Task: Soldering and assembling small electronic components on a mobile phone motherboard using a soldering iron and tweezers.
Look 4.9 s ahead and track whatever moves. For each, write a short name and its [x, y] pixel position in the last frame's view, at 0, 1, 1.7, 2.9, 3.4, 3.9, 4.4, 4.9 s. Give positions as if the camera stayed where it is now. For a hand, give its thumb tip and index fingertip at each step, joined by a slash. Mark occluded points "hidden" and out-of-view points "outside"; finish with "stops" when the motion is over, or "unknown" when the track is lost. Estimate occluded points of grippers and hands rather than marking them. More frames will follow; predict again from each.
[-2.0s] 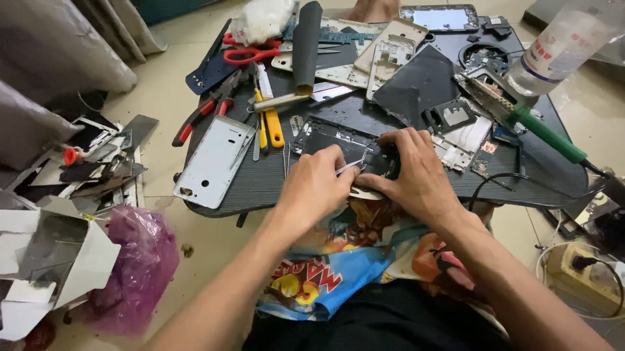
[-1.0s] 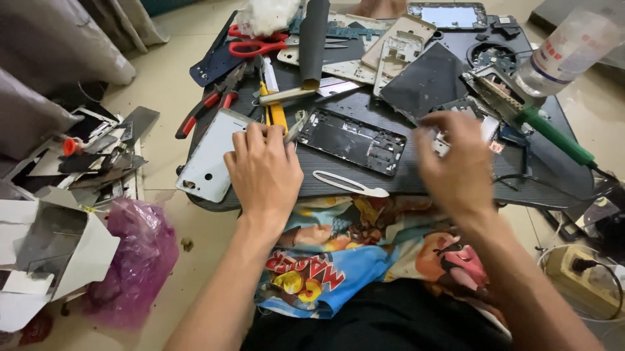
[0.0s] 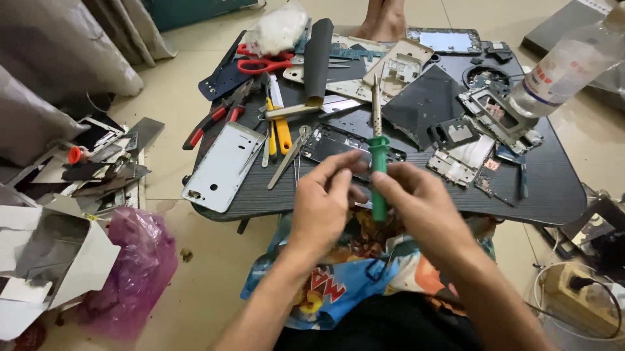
green-handled soldering iron: [379, 154] [330, 158] [333, 171] [337, 178] [334, 178] [335, 180] stops
black phone chassis: [352, 151] [358, 156] [367, 163] [368, 167] stops
left hand: [344, 173]/[363, 156] [334, 174]/[328, 172] [331, 180]/[326, 179] [334, 186]/[323, 203] [326, 185]/[318, 204] [329, 190]/[319, 212] [331, 192]/[318, 214] [334, 196]/[317, 219]
right hand: [370, 178]/[371, 177] [380, 191]/[408, 146] [362, 185]/[378, 167] [371, 189]/[404, 136] [373, 191]/[402, 135] stops

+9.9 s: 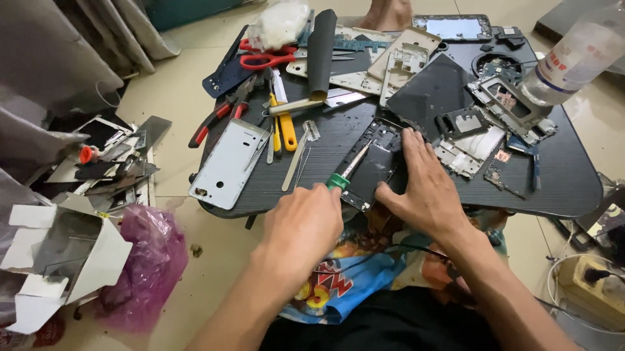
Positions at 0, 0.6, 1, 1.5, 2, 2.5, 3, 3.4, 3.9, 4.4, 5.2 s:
left hand: [337, 191]/[320, 213] [334, 191]/[321, 209] [310, 219]/[340, 192] [345, 197]/[336, 196] [349, 208]/[343, 203] [344, 211]/[342, 204] [347, 203]/[343, 207] [352, 205]/[346, 204] [344, 208]/[339, 207] [340, 208]/[336, 205] [342, 216]/[343, 206]
right hand: [381, 190]/[407, 132] [381, 191]/[408, 132] [383, 188]/[407, 130] [397, 151]/[412, 119] [397, 148]/[404, 125] stops

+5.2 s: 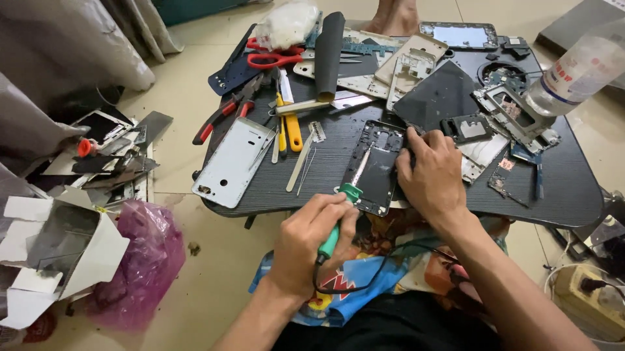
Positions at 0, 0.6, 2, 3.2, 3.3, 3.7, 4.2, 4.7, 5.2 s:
green-handled soldering iron: [350, 194] [341, 189] [280, 147] [328, 174] [327, 174] [327, 174] [328, 173] [331, 173] [333, 173]
black phone chassis: [374, 168] [373, 166] [381, 167] [381, 167] [381, 167] [380, 168] [382, 167] [389, 160] [387, 158]
wide flat metal tweezers: [300, 163] [300, 163] [304, 158] [404, 152] [402, 152] [398, 151] [398, 152] [400, 151] [402, 148]
left hand: [351, 218]/[351, 208] [338, 202]/[337, 194] [271, 156]/[273, 156] [314, 175]/[324, 186] [313, 174]/[324, 184] [315, 175]/[325, 188] [315, 174]/[326, 189] [316, 173]/[327, 186] [323, 176]/[330, 189]
right hand: [405, 153]/[410, 127] [404, 151]/[409, 127] [312, 176]/[311, 158] [413, 161]/[419, 151] [405, 144]/[406, 148] [399, 151]/[405, 151] [402, 153]/[407, 153] stops

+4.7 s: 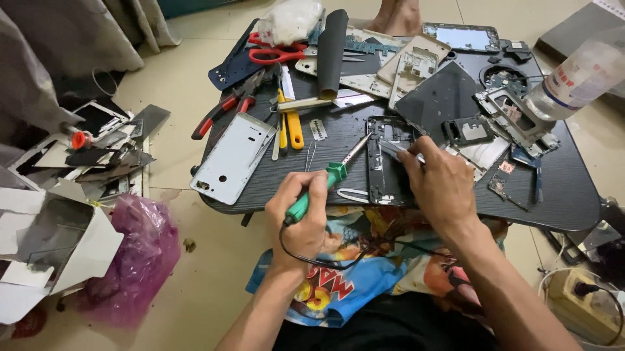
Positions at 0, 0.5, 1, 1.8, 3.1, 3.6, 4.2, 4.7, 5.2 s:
green-handled soldering iron: [335, 173] [337, 172] [338, 172] [339, 171] [339, 171] [345, 172] [355, 176] [358, 181] [362, 177]
left hand: [320, 172]/[330, 185] [327, 175]/[333, 188] [326, 172]/[331, 188] [328, 172]/[333, 188] [329, 169]/[333, 189] [351, 181]/[349, 181] [363, 191]/[360, 187] [366, 198]/[364, 194] [371, 194]/[366, 190]
right hand: [403, 154]/[413, 156] [403, 150]/[413, 155] [403, 152]/[413, 157] [401, 151]/[414, 157] [402, 151]/[414, 153] [406, 145]/[418, 150] [405, 144]/[407, 144] stops

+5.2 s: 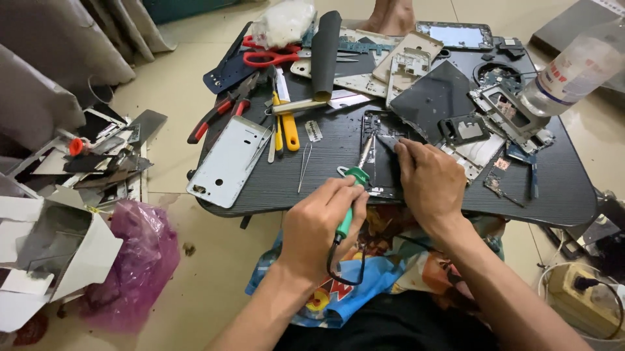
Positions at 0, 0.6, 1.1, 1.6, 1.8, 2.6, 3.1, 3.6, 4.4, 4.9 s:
green-handled soldering iron: [356, 177] [357, 179] [361, 178] [354, 180] [351, 183] [343, 166] [343, 164] [349, 165] [362, 184] [365, 186]
wide flat metal tweezers: [391, 142] [388, 144] [390, 143] [388, 147] [390, 152] [276, 164] stops
thin curved metal tweezers: [304, 167] [304, 167] [304, 167] [304, 167] [304, 167] hidden hidden hidden [402, 154] [400, 154]
left hand: [365, 194]/[361, 190] [368, 196]/[363, 196] [372, 192]/[367, 191] [365, 196]/[358, 198] [362, 199]/[355, 200] [338, 162]/[340, 181] [337, 158]/[339, 178] [344, 160]/[344, 180] [371, 203]/[367, 199] [375, 203]/[371, 199]
right hand: [400, 144]/[400, 143] [399, 144]/[401, 144] [400, 144]/[402, 144] [397, 150]/[399, 146] [403, 149]/[407, 148] [311, 231]/[314, 215] [302, 222]/[313, 203] [335, 218]/[338, 211] [407, 171]/[422, 176] [409, 176]/[413, 164]

